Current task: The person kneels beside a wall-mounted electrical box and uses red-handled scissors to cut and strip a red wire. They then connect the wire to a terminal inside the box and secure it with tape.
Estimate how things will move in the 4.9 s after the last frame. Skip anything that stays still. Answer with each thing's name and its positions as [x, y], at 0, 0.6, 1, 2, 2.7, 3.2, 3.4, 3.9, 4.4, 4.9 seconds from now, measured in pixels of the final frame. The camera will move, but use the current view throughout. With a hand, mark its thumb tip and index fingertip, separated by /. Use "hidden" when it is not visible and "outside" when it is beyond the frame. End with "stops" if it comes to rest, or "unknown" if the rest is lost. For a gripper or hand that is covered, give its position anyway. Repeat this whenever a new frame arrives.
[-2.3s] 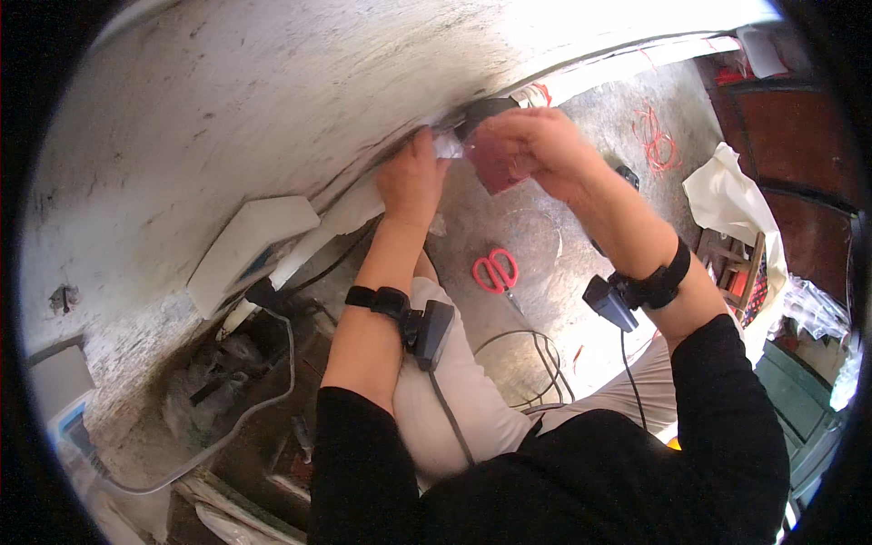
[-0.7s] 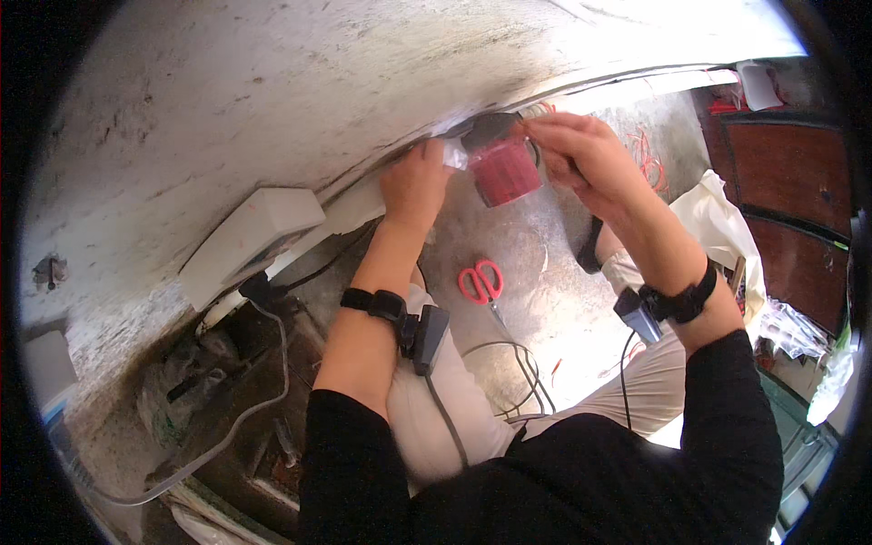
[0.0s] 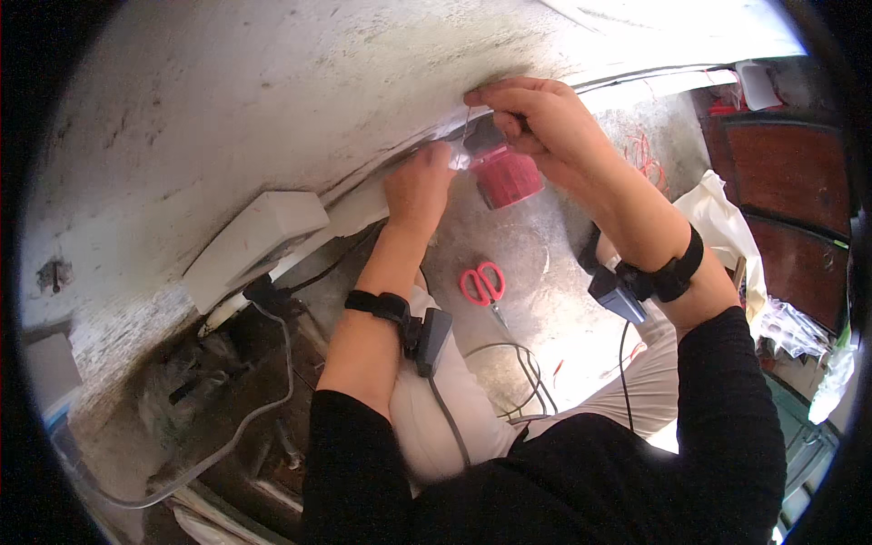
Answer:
red-handled scissors: [486, 292] [486, 292] [486, 292] [486, 292] [486, 292] [486, 292] [486, 292] [482, 286] [498, 290] [548, 149]
thin metal wire: [466, 128] [465, 129] [468, 124] [510, 117] [477, 126] hidden hidden hidden hidden hidden
left hand: [454, 174]/[440, 155] [445, 169]/[452, 161] [451, 168]/[460, 159] [454, 167]/[445, 154] stops
right hand: [489, 96]/[471, 100] [489, 100]/[468, 108] [497, 87]/[475, 95] [548, 103]/[551, 91] [509, 128]/[498, 115] [565, 171]/[561, 166] [499, 250]/[494, 243] [474, 293]/[489, 288] [491, 306]/[497, 290] [551, 161]/[564, 125]

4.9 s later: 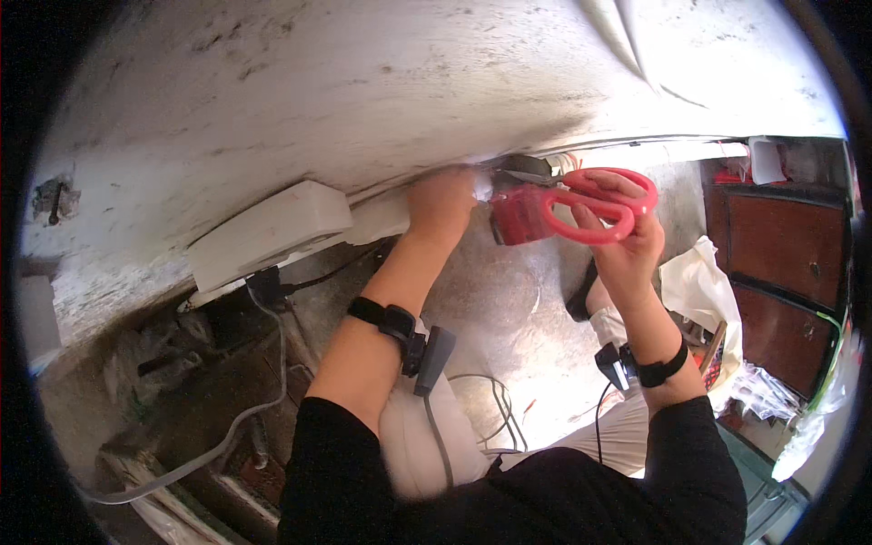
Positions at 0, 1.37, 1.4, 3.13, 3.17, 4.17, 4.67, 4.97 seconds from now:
red-handled scissors: [579, 200] [561, 211] [571, 235] [485, 302] stops
left hand: [472, 198]/[468, 180] [467, 195]/[467, 182] [468, 197]/[469, 180] [458, 206]/[457, 176] [457, 206]/[456, 176] [457, 210]/[457, 177] [460, 208]/[461, 169] [457, 207]/[447, 177]
right hand: [577, 211]/[595, 180] [554, 221]/[575, 191] [551, 254]/[571, 224] [456, 202]/[450, 195] [453, 200]/[447, 192] [458, 214]/[454, 207] [473, 225]/[466, 221] [454, 239]/[455, 243]

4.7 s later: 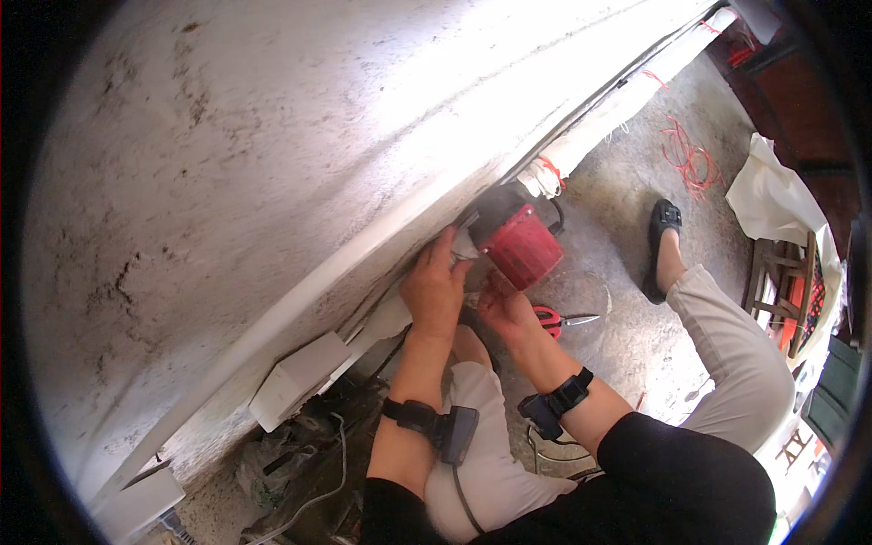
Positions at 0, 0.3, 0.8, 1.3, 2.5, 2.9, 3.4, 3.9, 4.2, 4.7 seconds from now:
thin metal wire: [469, 266] [461, 261] [463, 279] [450, 248] [469, 279] [455, 289] [473, 270] [489, 265] [486, 256] [474, 245]
left hand: [469, 262]/[448, 229] [466, 263]/[439, 244] [466, 261]/[440, 240] [462, 257]/[440, 241] [456, 253]/[446, 232] [419, 261]/[416, 263] [461, 227]/[462, 230] [469, 233]/[466, 229] [487, 261]/[490, 247] [469, 256]/[475, 224]
right hand: [496, 267]/[490, 264] [479, 292]/[483, 294] [477, 307]/[483, 306] [479, 297]/[463, 254] [482, 296]/[483, 301] [483, 285]/[483, 280] [487, 300]/[489, 295] [506, 289]/[504, 286] [501, 264]/[497, 259] [500, 241]/[471, 204]

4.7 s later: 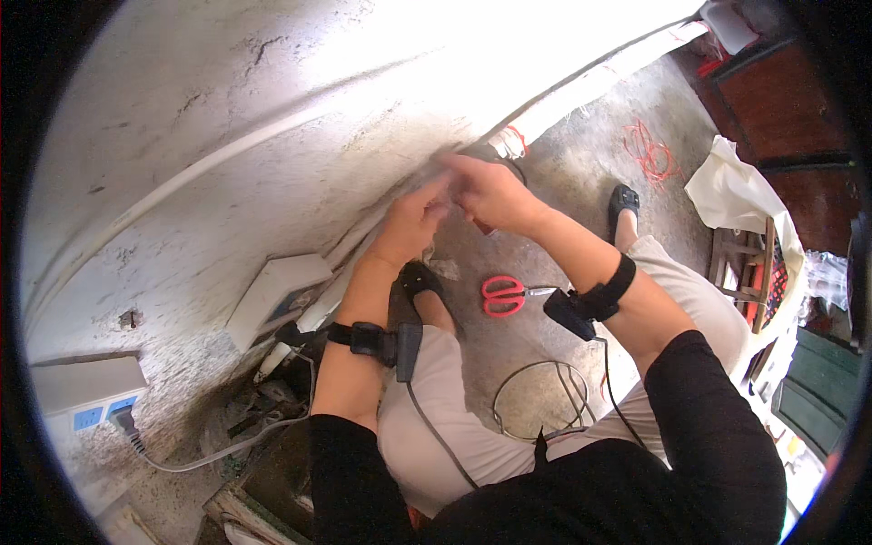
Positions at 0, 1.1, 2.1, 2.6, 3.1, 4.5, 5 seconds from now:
thin metal wire: [448, 195] [445, 189] [429, 204] [434, 203] [430, 199] [453, 205] [452, 197]
left hand: [444, 206]/[451, 178] [436, 192]/[438, 183] [411, 188]/[423, 200] [424, 208]/[421, 207] [423, 186]/[417, 192] [441, 209]/[445, 199] [435, 208]/[438, 196]
right hand: [472, 191]/[449, 158] [458, 185]/[449, 182] [447, 181]/[440, 198] [460, 232]/[456, 220] [443, 234]/[444, 229] [477, 185]/[460, 193] [485, 196]/[481, 189]

